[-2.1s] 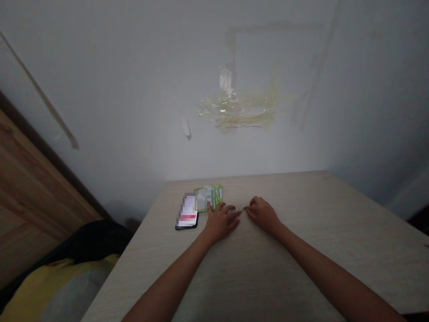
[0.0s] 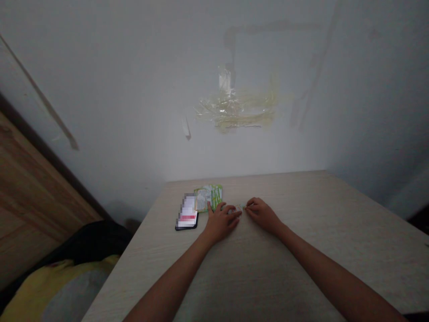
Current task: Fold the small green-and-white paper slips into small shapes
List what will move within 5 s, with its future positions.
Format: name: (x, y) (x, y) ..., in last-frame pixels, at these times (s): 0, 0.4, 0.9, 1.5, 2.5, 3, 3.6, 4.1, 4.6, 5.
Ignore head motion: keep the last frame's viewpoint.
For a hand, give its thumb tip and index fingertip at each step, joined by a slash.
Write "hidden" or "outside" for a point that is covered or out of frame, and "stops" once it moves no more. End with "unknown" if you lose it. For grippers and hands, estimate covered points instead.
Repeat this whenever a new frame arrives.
left hand: (238, 220)/(243, 213) (238, 220)/(243, 213) (238, 220)/(243, 213) (239, 220)/(243, 213) (239, 219)/(243, 212) (238, 220)/(241, 212) (236, 217)/(232, 203) (236, 217)/(233, 205) (237, 217)/(239, 209) (237, 218)/(239, 210)
right hand: (248, 210)/(245, 212) (246, 211)/(244, 212) (247, 208)/(244, 209) (248, 209)/(244, 210) (246, 212)/(243, 215) (248, 211)/(243, 206) (247, 210)/(248, 209) (248, 210)/(248, 210) (247, 214)/(244, 213) (248, 212)/(241, 202)

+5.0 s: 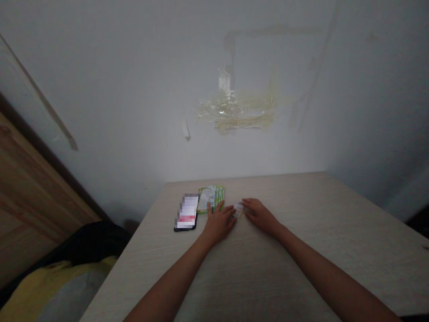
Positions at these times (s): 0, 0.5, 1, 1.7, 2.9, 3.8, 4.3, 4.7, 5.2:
right hand: (248, 213)/(240, 204) (248, 212)/(242, 203) (247, 211)/(242, 209) (247, 213)/(242, 210) (245, 211)/(244, 212) (245, 209)/(242, 208) stops

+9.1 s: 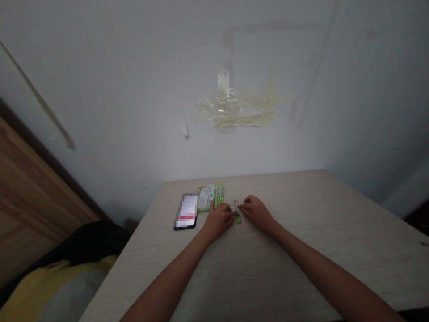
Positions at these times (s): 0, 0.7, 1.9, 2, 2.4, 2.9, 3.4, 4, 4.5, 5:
right hand: (242, 209)/(238, 207) (240, 207)/(237, 205) (241, 209)/(240, 208) (242, 208)/(240, 208) (240, 205)/(239, 204) (241, 204)/(238, 201) (242, 206)/(240, 205) (241, 209)/(240, 210) (240, 214)/(240, 213) (242, 218)/(242, 218)

